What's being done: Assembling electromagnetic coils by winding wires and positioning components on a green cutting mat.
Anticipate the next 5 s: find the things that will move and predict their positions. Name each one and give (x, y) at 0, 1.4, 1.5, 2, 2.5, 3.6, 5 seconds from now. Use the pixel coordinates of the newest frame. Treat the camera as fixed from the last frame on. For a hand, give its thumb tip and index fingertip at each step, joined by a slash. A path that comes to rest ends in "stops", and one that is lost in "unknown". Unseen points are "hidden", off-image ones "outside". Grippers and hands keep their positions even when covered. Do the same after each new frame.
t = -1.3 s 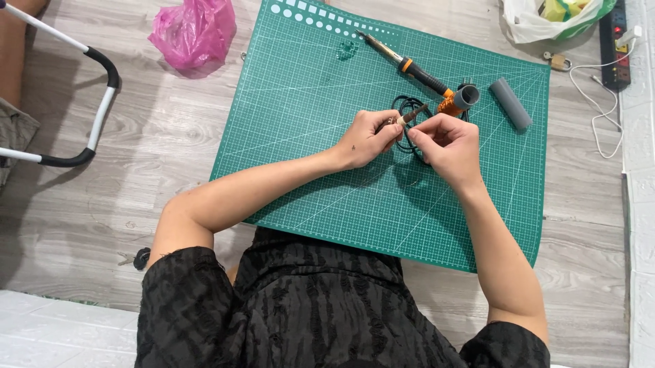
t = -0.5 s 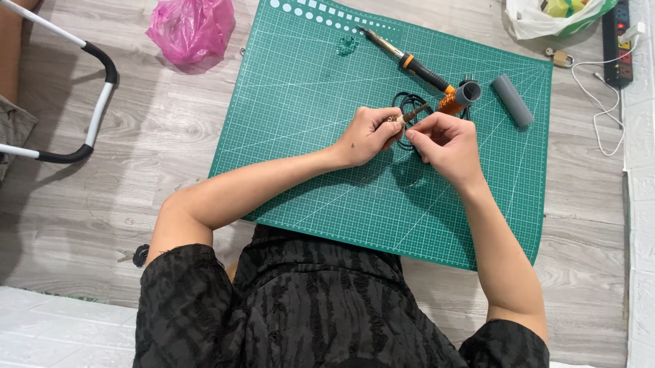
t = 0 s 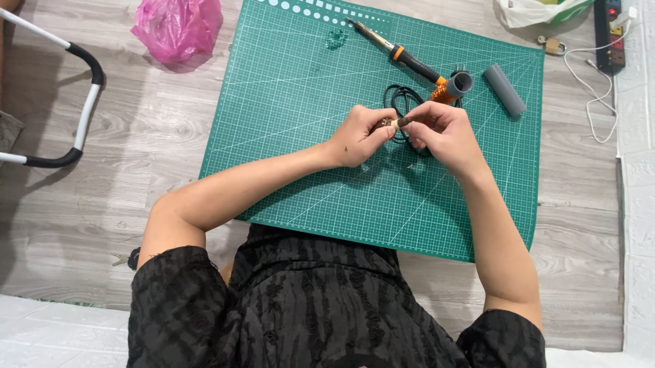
wooden-handled tool with metal tip: (395, 124) (394, 114) (393, 111) (389, 100) (388, 97) (386, 103) (394, 139)
left hand: (394, 124)/(390, 139) (394, 116)/(372, 131) (392, 113)/(372, 130) (389, 100)/(379, 123) (388, 100)/(379, 122) (386, 104)/(372, 129) (393, 141)/(372, 145)
right hand: (407, 127)/(403, 124) (408, 128)/(396, 120) (410, 127)/(398, 119) (407, 123)/(391, 112) (409, 129)/(389, 128) (393, 123)/(389, 116) (400, 125)/(401, 124)

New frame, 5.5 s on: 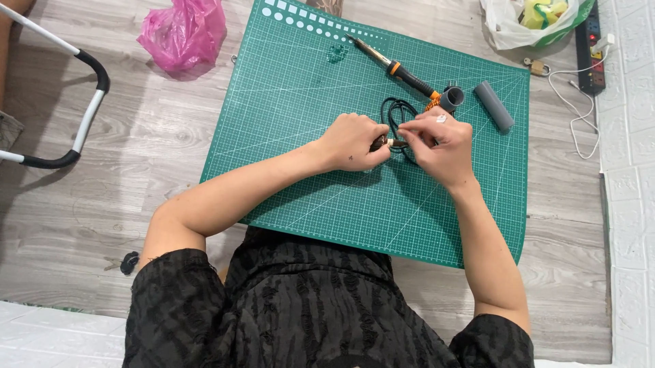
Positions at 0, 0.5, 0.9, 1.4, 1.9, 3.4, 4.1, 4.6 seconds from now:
wooden-handled tool with metal tip: (390, 142) (392, 142) (379, 105) (381, 105) (390, 126) (394, 141) (394, 147) (386, 127)
left hand: (388, 144)/(370, 147) (390, 145)/(372, 147) (379, 104)/(374, 127) (379, 106)/(377, 126) (388, 130)/(383, 138) (394, 146)/(383, 147) (393, 150)/(394, 145) (386, 133)/(373, 125)
right hand: (401, 127)/(401, 130) (411, 125)/(408, 124) (409, 131)/(402, 127) (405, 133)/(399, 131) (393, 135)/(391, 128) (402, 148)/(397, 150) (401, 149)/(395, 149) (415, 111)/(419, 109)

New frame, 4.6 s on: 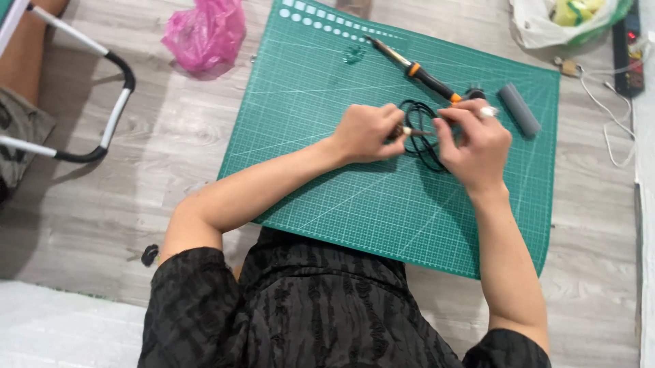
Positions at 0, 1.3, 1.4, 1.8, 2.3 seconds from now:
wooden-handled tool with metal tip: (406, 131) (413, 139) (411, 137) (410, 102) (397, 116)
left hand: (406, 137)/(393, 128) (395, 152)/(402, 126) (393, 144)/(400, 122) (395, 94)/(399, 88) (380, 131)/(391, 106)
right hand: (437, 116)/(441, 114) (464, 111)/(464, 113) (464, 110)/(463, 114) (461, 113)/(459, 117) (458, 114)/(457, 117)

